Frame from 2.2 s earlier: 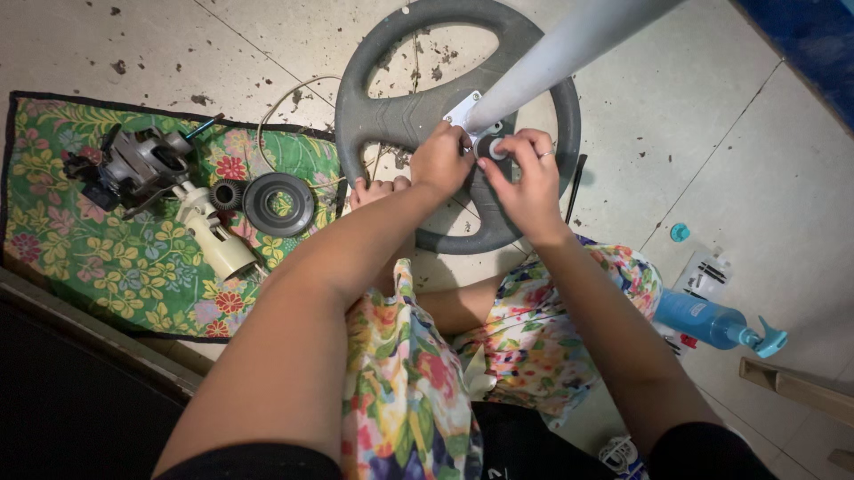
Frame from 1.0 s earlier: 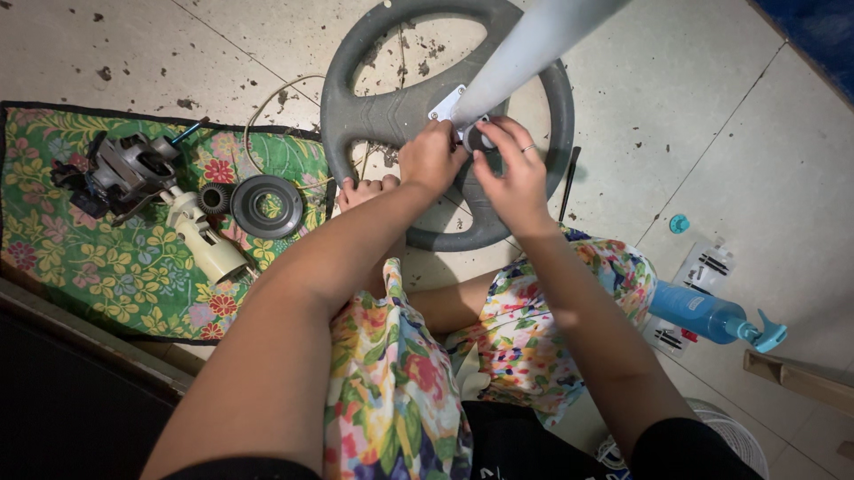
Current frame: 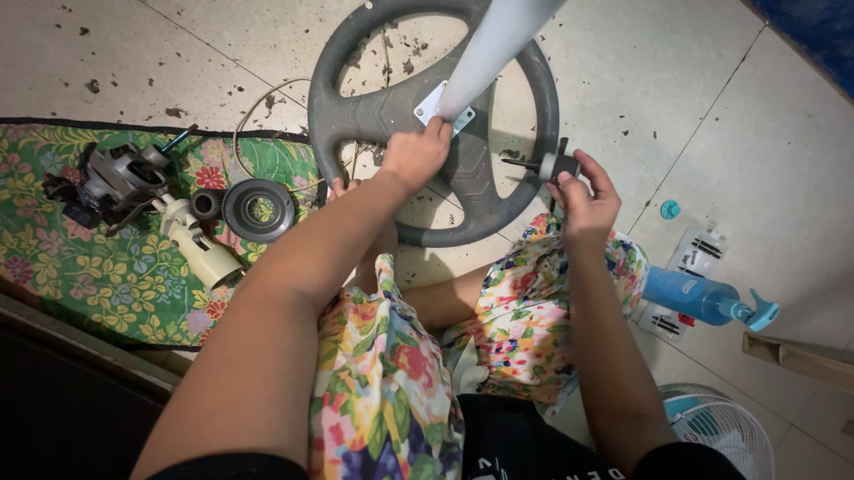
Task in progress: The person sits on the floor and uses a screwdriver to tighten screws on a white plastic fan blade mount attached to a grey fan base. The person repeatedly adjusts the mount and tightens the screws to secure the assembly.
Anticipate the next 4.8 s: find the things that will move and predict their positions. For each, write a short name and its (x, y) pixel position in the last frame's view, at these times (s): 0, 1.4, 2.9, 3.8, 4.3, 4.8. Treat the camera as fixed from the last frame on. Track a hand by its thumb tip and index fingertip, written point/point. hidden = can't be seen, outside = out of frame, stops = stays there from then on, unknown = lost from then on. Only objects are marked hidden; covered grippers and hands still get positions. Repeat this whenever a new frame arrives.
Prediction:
stubby black and grey screwdriver: (551, 167) (513, 163) (504, 170) (486, 133) stops
left hand: (436, 142)/(440, 128) (442, 135)/(441, 137) (441, 141)/(445, 131) (448, 211)/(443, 205) (434, 221)/(405, 202) (429, 224)/(385, 163)
right hand: (567, 176)/(576, 152) (522, 171)/(530, 147) (520, 170)/(517, 156) (488, 143)/(493, 113) (485, 139)/(490, 109) (483, 137)/(484, 106)

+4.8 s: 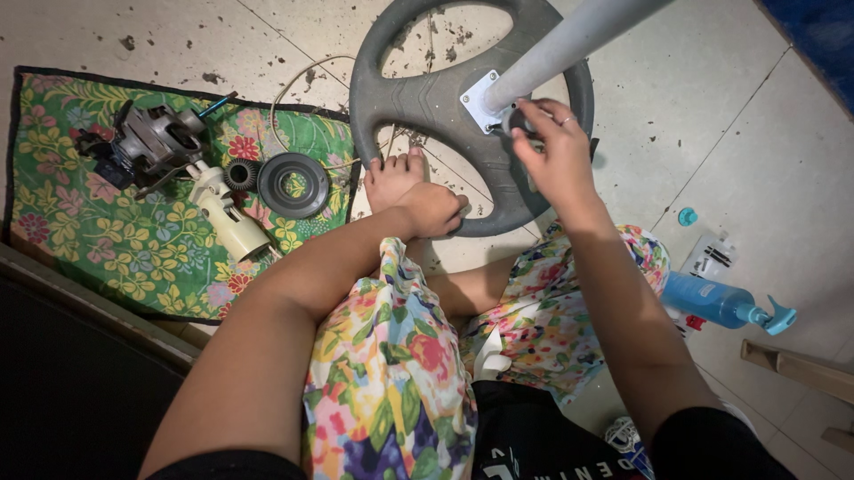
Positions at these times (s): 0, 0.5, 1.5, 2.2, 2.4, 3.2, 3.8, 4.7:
stubby black and grey screwdriver: (516, 123) (509, 116) (506, 130) (503, 129) (531, 132) (555, 148) (553, 164) (543, 225)
left hand: (451, 216)/(411, 152) (445, 222)/(433, 183) (479, 134)/(480, 125) (474, 136)/(470, 118) (476, 136)/(468, 123) (467, 127)/(467, 124) (464, 133)/(473, 127) (503, 179)/(501, 163)
right hand: (516, 132)/(519, 100) (505, 138)/(506, 110) (488, 141)/(512, 108) (497, 143)/(511, 113) (532, 140)/(549, 114) (561, 155)/(579, 132) (559, 171)/(576, 149) (537, 190)/(530, 175)

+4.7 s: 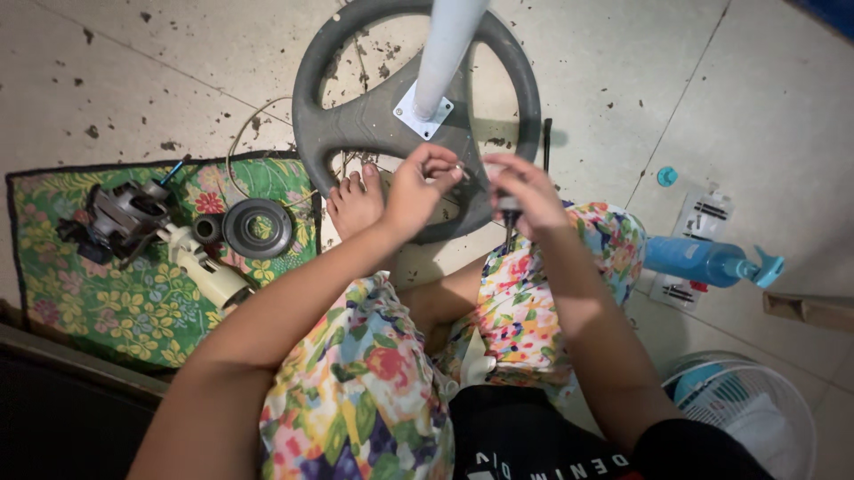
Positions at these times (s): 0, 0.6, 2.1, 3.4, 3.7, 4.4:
stubby black and grey screwdriver: (510, 207) (612, 320) (532, 160) (536, 153) (486, 126) (457, 118)
left hand: (461, 172)/(455, 157) (460, 220)/(454, 228) (398, 229)/(397, 207) unknown
right hand: (495, 175)/(486, 162) (600, 290)/(585, 280) (519, 162)/(528, 139) (521, 166)/(545, 122) (475, 144)/(482, 106) (455, 131)/(452, 94)

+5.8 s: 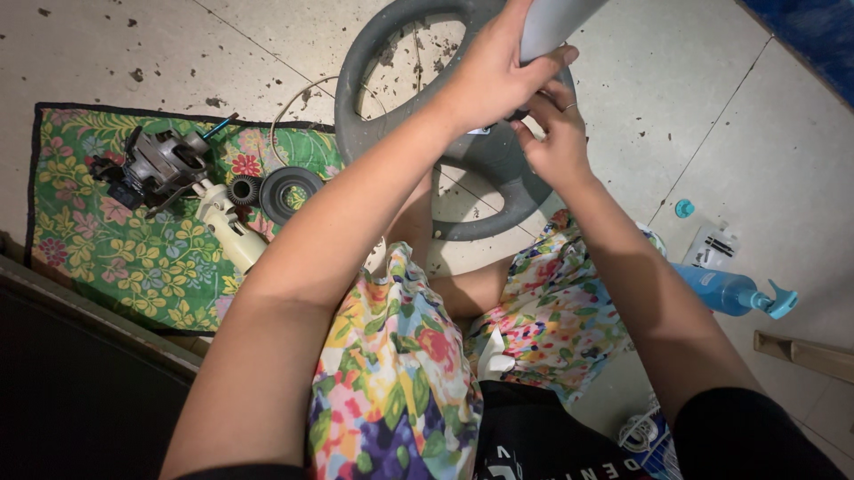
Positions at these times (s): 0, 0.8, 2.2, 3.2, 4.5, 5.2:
left hand: (562, 57)/outside (564, 55)/outside (559, 54)/outside (566, 52)/outside (560, 50)/(550, 9) (563, 53)/(552, 12)
right hand: (516, 125)/(520, 95) (510, 135)/(514, 107) (500, 116)/(508, 89) (496, 119)/(515, 102) (513, 137)/(513, 102) (515, 97)/(523, 112)

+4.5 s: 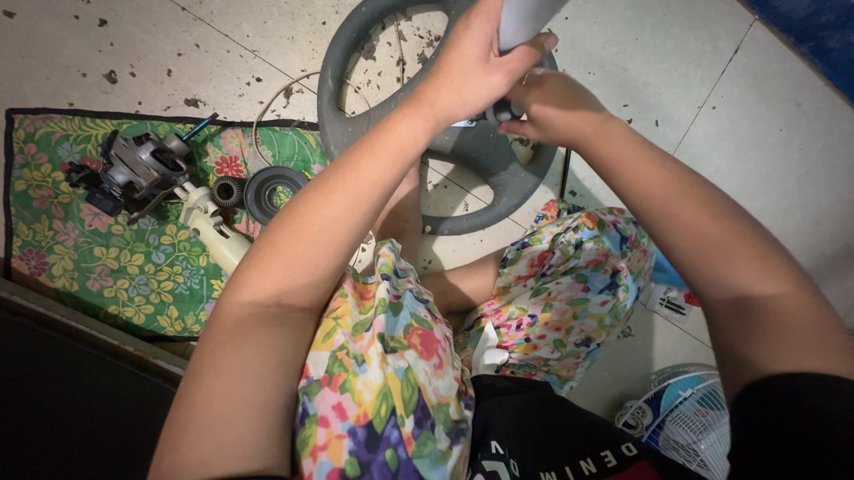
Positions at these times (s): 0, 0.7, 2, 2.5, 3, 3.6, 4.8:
stubby black and grey screwdriver: (506, 111) (503, 113) (540, 175) (542, 178) (553, 180) (559, 186) (567, 185)
left hand: (548, 43)/(537, 0) (552, 46)/(539, 3) (527, 179)/(531, 166) (530, 167)/(534, 165) (542, 173)/(553, 131) (556, 164)/(558, 116) (557, 174)/(580, 163)
right hand: (503, 132)/(502, 97) (504, 91)/(513, 106) (543, 198)/(544, 163) (531, 203)/(559, 166) (547, 201)/(559, 167) (580, 202)/(557, 176) (578, 208)/(573, 173)

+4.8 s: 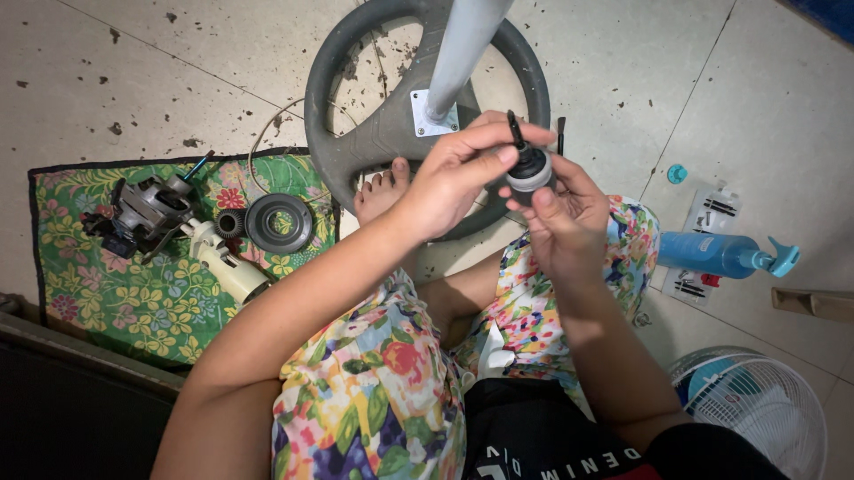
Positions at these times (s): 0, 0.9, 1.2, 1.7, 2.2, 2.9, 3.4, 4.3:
left hand: (513, 158)/(536, 144) (524, 164)/(520, 100) (508, 160)/(520, 99) (517, 157)/(515, 85) (525, 148)/(520, 87) (516, 158)/(516, 90) (523, 143)/(519, 82) (519, 146)/(516, 92)

